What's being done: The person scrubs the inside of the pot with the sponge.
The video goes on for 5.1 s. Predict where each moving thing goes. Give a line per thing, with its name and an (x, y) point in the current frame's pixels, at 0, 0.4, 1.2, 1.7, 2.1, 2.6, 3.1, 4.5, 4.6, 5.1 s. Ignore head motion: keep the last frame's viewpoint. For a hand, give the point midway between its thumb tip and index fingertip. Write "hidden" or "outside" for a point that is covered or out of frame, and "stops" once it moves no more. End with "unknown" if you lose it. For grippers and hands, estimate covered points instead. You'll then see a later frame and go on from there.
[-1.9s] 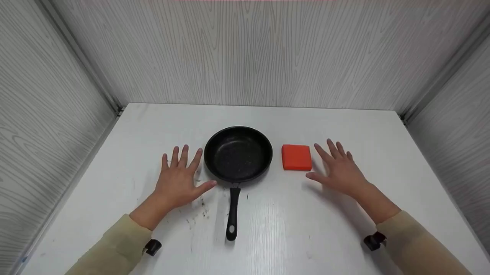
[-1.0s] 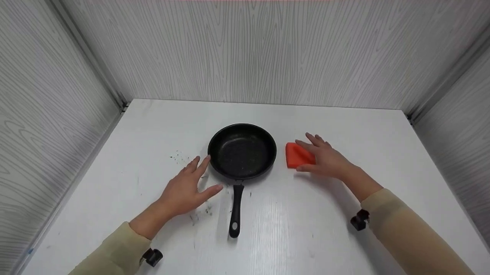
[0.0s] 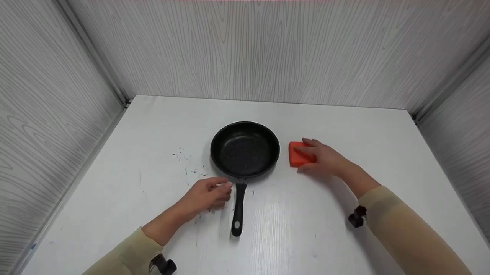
orange sponge: (302, 154) (303, 154) (303, 154) (299, 150) (285, 151) (271, 156) (271, 159) (256, 165) (255, 165) (247, 168)
left hand: (227, 179) (238, 184) (245, 185) stops
right hand: (293, 153) (295, 153) (295, 152) (292, 149) (277, 152) (262, 157) (265, 160) (250, 165) (250, 166) (243, 167)

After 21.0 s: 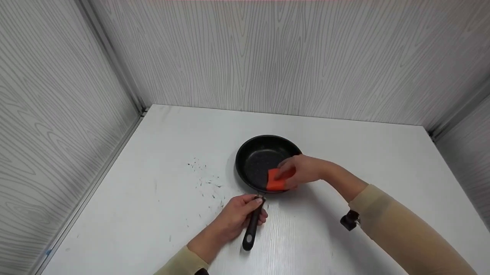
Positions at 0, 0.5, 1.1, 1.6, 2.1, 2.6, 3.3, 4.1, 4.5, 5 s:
orange sponge: (280, 180) (278, 179) (268, 179) (259, 176) (254, 171) (251, 166) (251, 164) (253, 159) (257, 157) (263, 156)
right hand: (276, 178) (274, 176) (264, 178) (255, 175) (248, 171) (246, 166) (245, 165) (247, 160) (252, 158) (259, 158)

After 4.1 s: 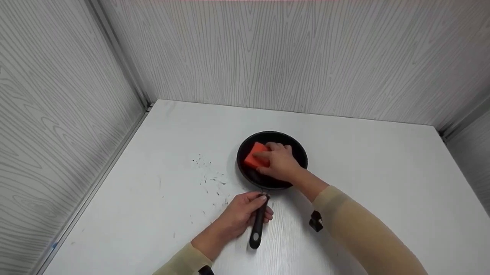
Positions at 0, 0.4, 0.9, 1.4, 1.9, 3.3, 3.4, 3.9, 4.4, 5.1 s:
orange sponge: (258, 157) (262, 154) (268, 153) (273, 155) (277, 158) (276, 171) (274, 172) (267, 173) (264, 170) (259, 165)
right hand: (252, 158) (257, 156) (264, 156) (269, 157) (273, 161) (272, 173) (271, 174) (264, 175) (259, 172) (255, 167)

